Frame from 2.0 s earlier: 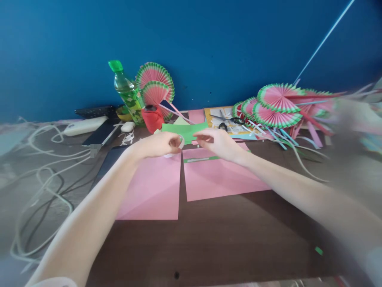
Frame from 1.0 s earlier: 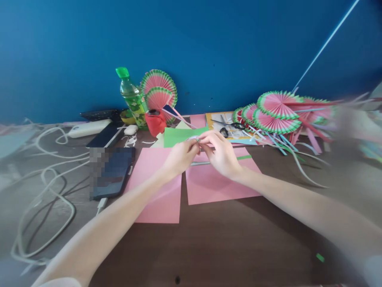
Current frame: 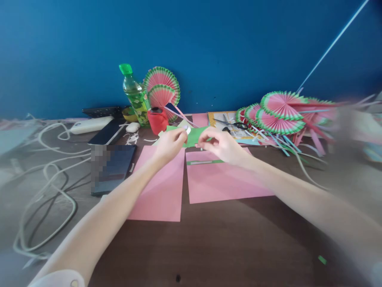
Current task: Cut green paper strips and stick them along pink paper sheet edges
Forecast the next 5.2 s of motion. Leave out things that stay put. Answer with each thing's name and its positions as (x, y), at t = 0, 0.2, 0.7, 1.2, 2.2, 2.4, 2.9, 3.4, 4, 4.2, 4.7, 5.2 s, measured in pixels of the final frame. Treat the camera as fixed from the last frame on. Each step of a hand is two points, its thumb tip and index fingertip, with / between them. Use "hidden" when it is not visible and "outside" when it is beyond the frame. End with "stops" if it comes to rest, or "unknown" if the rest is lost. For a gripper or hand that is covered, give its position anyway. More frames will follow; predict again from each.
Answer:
white tape roll: (183, 132) (177, 138) stops
left hand: (184, 136)/(184, 145) (181, 143)/(180, 149) stops
right hand: (200, 145)/(201, 147) (199, 157)/(199, 159) (195, 161)/(194, 165) (195, 162)/(194, 167) (193, 162)/(192, 168) (192, 162)/(192, 168) (195, 162)/(191, 167) (192, 160)/(190, 166) (191, 161)/(187, 164) (192, 161)/(187, 163) (190, 160)/(189, 160) (189, 161)/(189, 160)

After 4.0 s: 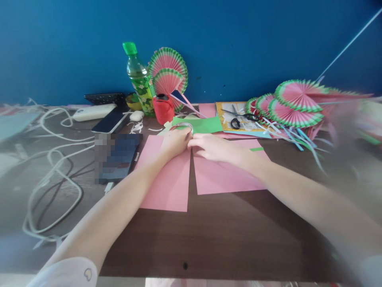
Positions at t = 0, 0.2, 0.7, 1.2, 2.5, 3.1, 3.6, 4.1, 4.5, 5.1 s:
white tape roll: (184, 128) (184, 128) (183, 128) (183, 128) (182, 120) (201, 129) (195, 129) (200, 133) (199, 132) (202, 139)
narrow green paper strip: (254, 150) (254, 150) (254, 150) (254, 150) (227, 141) (216, 146) stops
left hand: (189, 135)/(188, 139) (189, 135)/(189, 140) (188, 135)/(188, 139) (188, 135)/(188, 138) (187, 120)/(188, 129) (203, 141)/(206, 142) (202, 143)/(196, 152) (207, 149)/(198, 155) (207, 147)/(196, 153) (197, 145)/(203, 142)
right hand: (197, 151)/(193, 154) (199, 152)/(194, 153) (196, 150)/(196, 150) (196, 152)/(195, 150) (188, 152)/(180, 155) (211, 127)/(203, 123) (208, 131)/(198, 120) (207, 145)/(209, 116) (208, 145)/(205, 120) (211, 140)/(203, 123)

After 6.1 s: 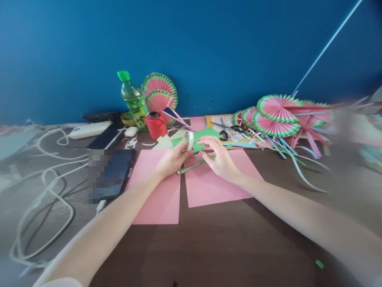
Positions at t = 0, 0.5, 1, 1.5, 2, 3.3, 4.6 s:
left hand: (192, 152)/(193, 151) (192, 153)/(195, 155) (191, 154)/(194, 156) (190, 152)/(193, 154) (189, 149)/(192, 152) (188, 147)/(193, 150) (188, 144)/(191, 150)
right hand: (204, 152)/(197, 144) (203, 149)/(200, 132) (205, 150)/(198, 137) (204, 150)/(203, 144) (205, 146)/(209, 149) (204, 150)/(207, 153) (204, 143)/(209, 148)

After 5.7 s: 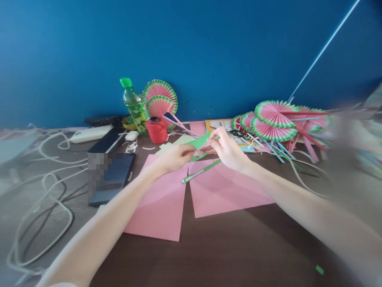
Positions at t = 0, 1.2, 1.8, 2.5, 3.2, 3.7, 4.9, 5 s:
white tape roll: (186, 152) (167, 157) stops
piece of white tape: (203, 147) (208, 155) (209, 159) (210, 164) (215, 166) stops
left hand: (193, 154)/(197, 158) (199, 171)/(193, 169) (200, 159)/(201, 164) (202, 167)/(201, 171) (209, 169)/(205, 171) (209, 169)/(204, 171) (206, 171)/(202, 173) (203, 170)/(201, 172)
right hand: (206, 140)/(212, 140) (210, 147)/(214, 147) (213, 153)/(216, 154) (216, 162)/(221, 162) (218, 165)/(222, 165) (221, 164)/(222, 165) (219, 165)/(228, 161) (219, 165)/(229, 162)

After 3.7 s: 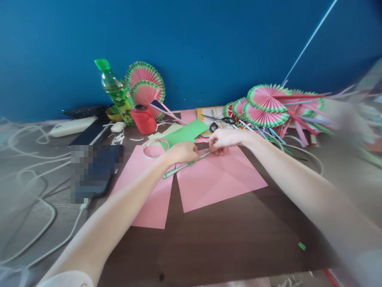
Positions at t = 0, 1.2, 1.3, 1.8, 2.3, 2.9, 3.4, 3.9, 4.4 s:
white tape roll: (156, 147) (156, 147) (156, 147) (157, 152) (180, 140) (184, 134) (191, 130) (190, 129) (187, 131)
green paper sheet: (186, 134) (186, 134) (186, 134) (186, 136) (181, 142) stops
left hand: (198, 158)/(193, 161) (195, 161)/(191, 163) (191, 160)/(190, 162) (170, 154)/(166, 151) (185, 128)/(180, 122) (182, 133)/(187, 122) (196, 134)/(198, 127) (194, 128)/(199, 126) (197, 133)/(195, 136)
right hand: (210, 153)/(212, 154) (208, 154)/(218, 150) (208, 154)/(219, 150) (209, 152)/(216, 156) (189, 144)/(185, 132) (190, 139)/(189, 133) (196, 127)/(201, 129) (209, 112)/(211, 112) (223, 127)/(220, 121)

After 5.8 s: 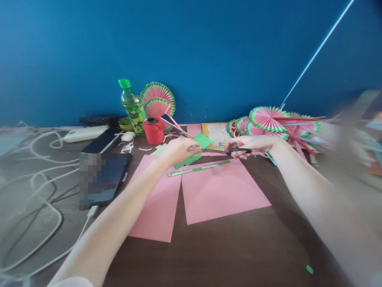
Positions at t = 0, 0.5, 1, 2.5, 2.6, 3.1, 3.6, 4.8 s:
white tape roll: (192, 147) (193, 148) (192, 148) (191, 146) (191, 145) (183, 133) (194, 142) (194, 140)
black-handled scissors: (230, 151) (228, 151) (227, 152) (232, 147) (233, 147) (239, 135) (236, 140) hidden
left hand: (199, 151)/(199, 149) (200, 152)/(199, 150) (200, 152)/(199, 150) (196, 148)/(205, 139) (197, 147)/(207, 138) (189, 133)/(192, 129) (198, 144)/(201, 140) (202, 141)/(202, 144)
right hand: (230, 155)/(226, 152) (229, 157)/(224, 154) (229, 157)/(225, 154) (235, 152)/(229, 149) (235, 151)/(227, 148) (241, 141)/(235, 139) (240, 144)/(236, 143) (203, 144)/(202, 147)

